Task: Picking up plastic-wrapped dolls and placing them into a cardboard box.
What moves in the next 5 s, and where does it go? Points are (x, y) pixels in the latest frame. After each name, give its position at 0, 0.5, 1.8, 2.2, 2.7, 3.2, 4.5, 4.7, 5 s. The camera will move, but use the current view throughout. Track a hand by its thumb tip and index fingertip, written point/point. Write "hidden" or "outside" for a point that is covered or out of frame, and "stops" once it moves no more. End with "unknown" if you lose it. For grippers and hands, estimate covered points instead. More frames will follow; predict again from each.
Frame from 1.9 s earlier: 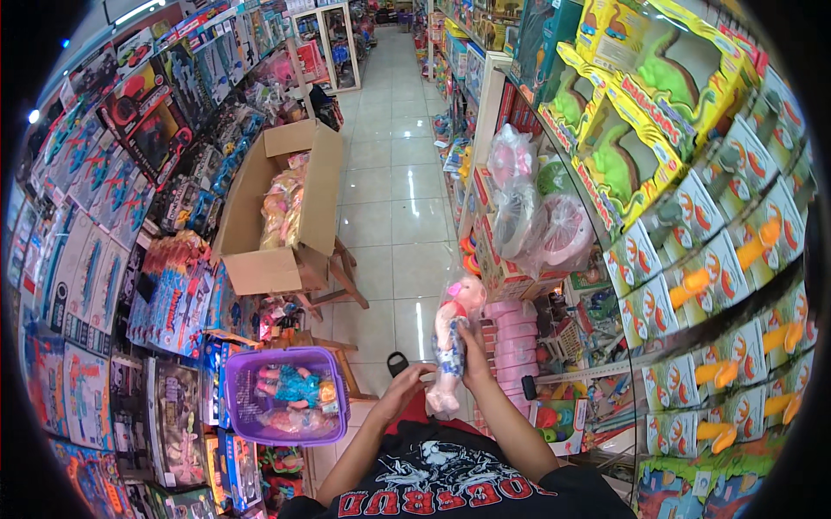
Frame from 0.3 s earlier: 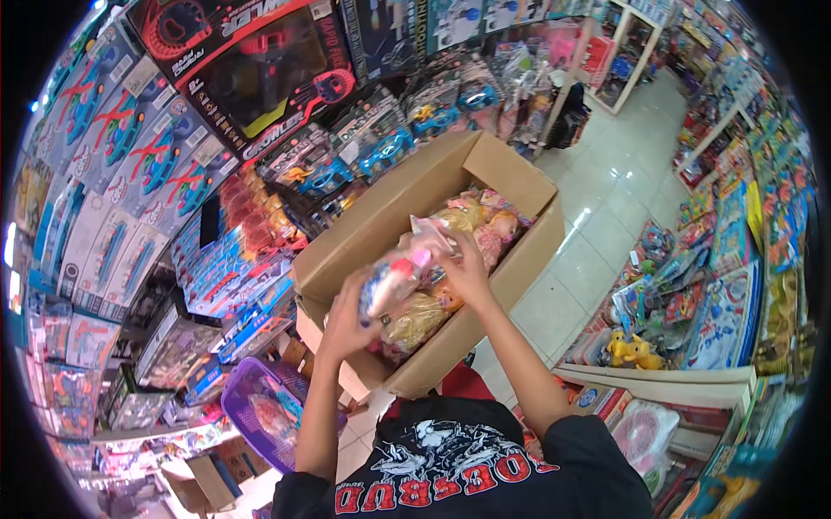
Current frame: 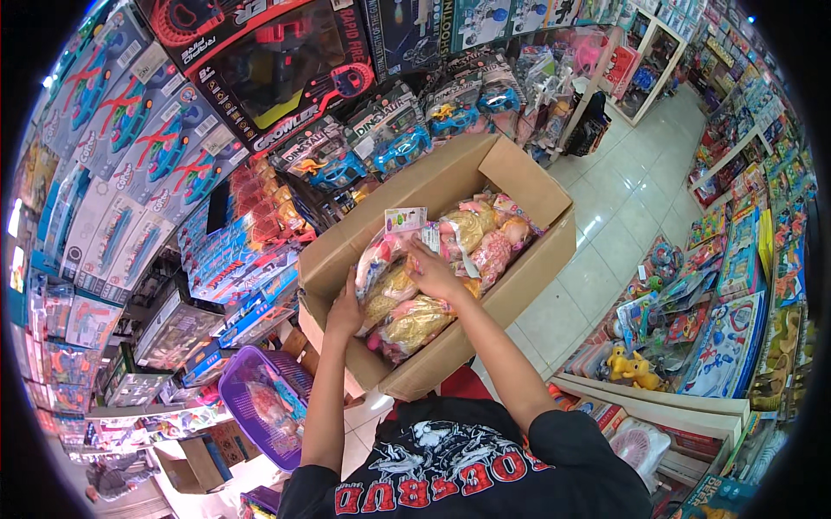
wrapped doll in turquoise dress: (290, 398) (290, 398) (290, 398) (290, 398) (290, 398) (290, 398) (302, 387) (288, 388) (254, 405)
left hand: (363, 304)/(349, 268) (350, 321)/(339, 306) (370, 441)/(361, 436) (326, 456)/(323, 454) (307, 447)/(308, 447) (260, 419)/(263, 419) (304, 406)/(313, 407) (289, 404)/(300, 405) (264, 420)/(272, 413)
right hand: (408, 270)/(408, 245) (442, 294)/(442, 278) (443, 478)/(448, 476) (417, 484)/(420, 484) (409, 488)/(408, 487) (384, 486)/(383, 484) (314, 403)/(329, 395) (297, 406)/(311, 398) (270, 427)/(283, 422)

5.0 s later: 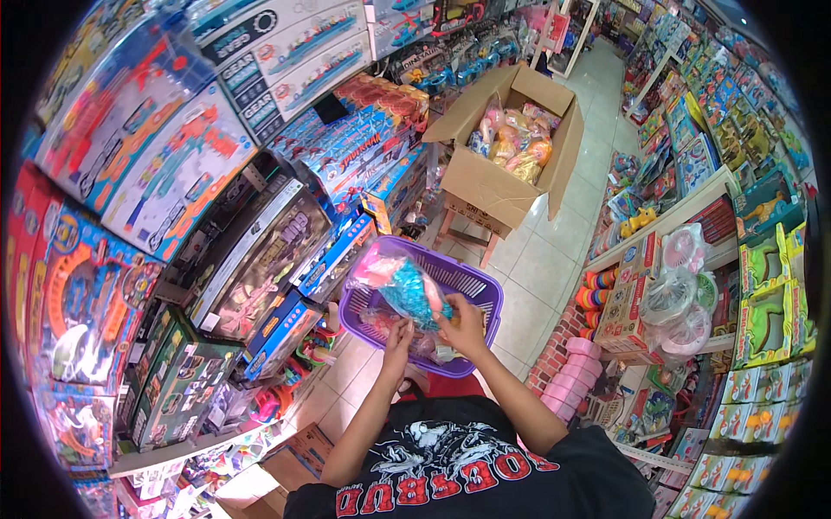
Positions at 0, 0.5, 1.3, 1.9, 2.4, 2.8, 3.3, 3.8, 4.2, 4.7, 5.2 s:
wrapped doll in turquoise dress: (413, 291) (457, 305) (528, 315) (551, 304) (571, 279) (600, 222) (605, 178) (594, 151) (584, 126) (536, 108) (515, 113)
left hand: (412, 327)/(413, 319) (417, 353)/(410, 331) (516, 338)/(506, 343) (552, 325)/(543, 326) (564, 295)/(553, 290) (596, 254)/(578, 228) (586, 203)/(587, 190) (579, 167)/(584, 159) (573, 151)/(578, 138) (533, 131)/(540, 120) (525, 131)/(526, 126)
right hand: (435, 316)/(447, 301) (488, 328)/(479, 325) (535, 342)/(541, 340) (561, 316)/(566, 304) (588, 289)/(579, 286) (607, 235)/(604, 230) (603, 195)/(605, 188) (616, 159)/(618, 138) (599, 126)/(598, 122) (555, 113)/(554, 111) (527, 122)/(512, 101)

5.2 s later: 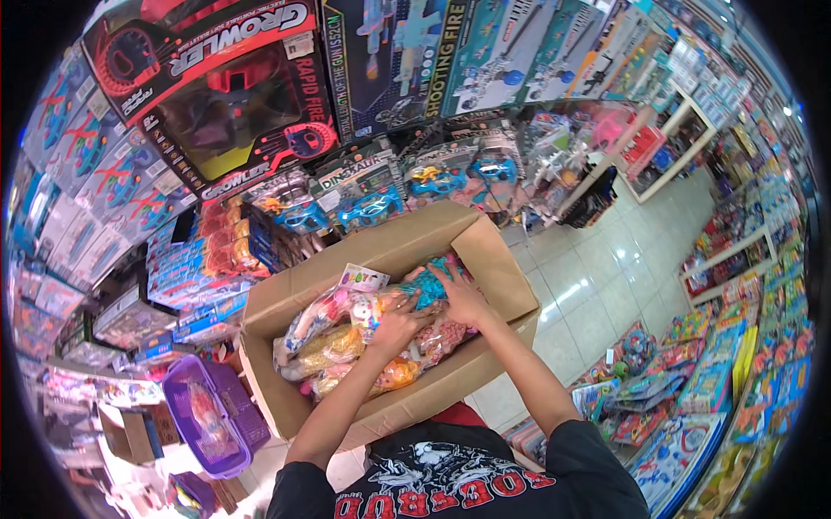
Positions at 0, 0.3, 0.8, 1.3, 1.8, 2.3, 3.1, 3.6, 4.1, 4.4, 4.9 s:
left hand: (419, 323)/(431, 313) (429, 319)/(441, 308) (449, 323)/(446, 313) (460, 340)/(460, 332) (471, 413)/(478, 410) (394, 424)/(389, 418) (334, 452)/(329, 446) (267, 453)/(263, 444) (254, 455)/(252, 455) (226, 443)/(227, 441) (211, 436)/(212, 434)
right hand: (442, 305)/(438, 267) (454, 302)/(441, 278) (477, 297)/(467, 284) (530, 326)/(525, 325) (472, 450)/(472, 453) (429, 496)/(428, 496) (383, 516)/(382, 513) (355, 513)/(354, 514) (328, 509)/(330, 507) outside (296, 501)/(296, 500)

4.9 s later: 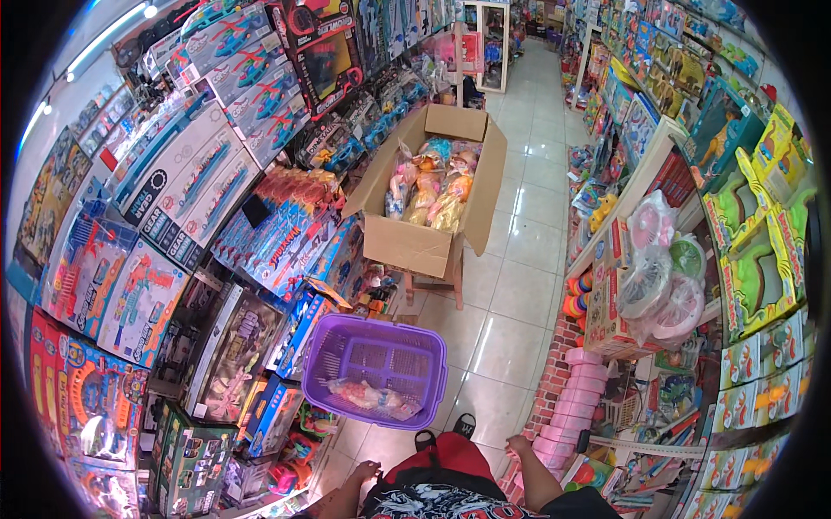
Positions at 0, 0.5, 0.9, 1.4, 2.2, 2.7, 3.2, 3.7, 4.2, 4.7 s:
wrapped doll in white top and red floral skirt: (373, 397) (373, 397) (373, 397) (395, 401) (377, 377) (470, 418) (524, 437) (521, 404) (554, 356) (550, 282)
left hand: (382, 461)/(381, 464) (335, 439)/(338, 443) (294, 362)/(300, 370) (373, 406)/(379, 388) (343, 363)/(339, 365) (429, 420)/(434, 419) (497, 469)/(503, 438) (506, 414)/(506, 401) (539, 350)/(539, 333) (530, 297)/(524, 268)
right hand: (504, 442)/(503, 444) (487, 430)/(486, 431) (479, 389)/(482, 383) (405, 414)/(418, 400) (426, 384)/(431, 373) (471, 432)/(487, 409) (534, 455)/(538, 432) (556, 425)/(573, 403) (579, 339)/(579, 333) (576, 263)/(571, 265)

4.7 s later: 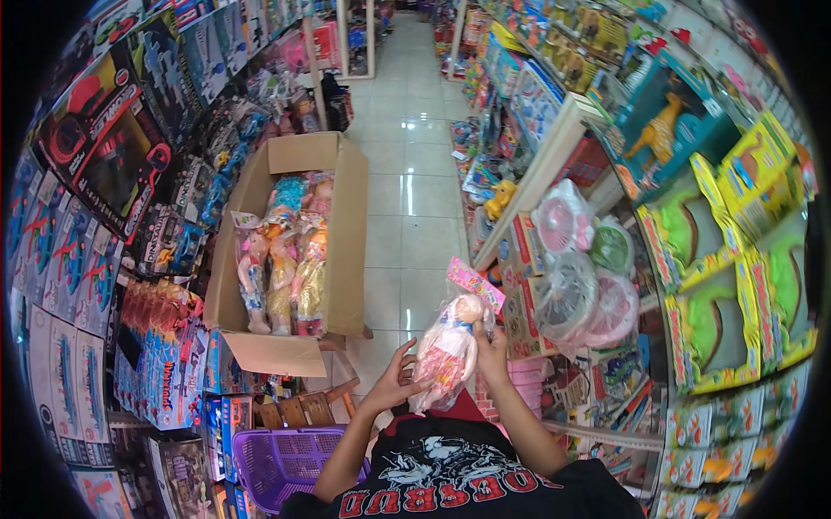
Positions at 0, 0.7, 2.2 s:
wrapped doll in white top and red floral skirt: (449, 348) (331, 246) (314, 216)
left hand: (428, 381)/(414, 341) (330, 277)/(309, 259) (325, 258)/(324, 241)
right hand: (476, 323)/(471, 320) (355, 245)/(359, 217) (334, 222)/(324, 212)

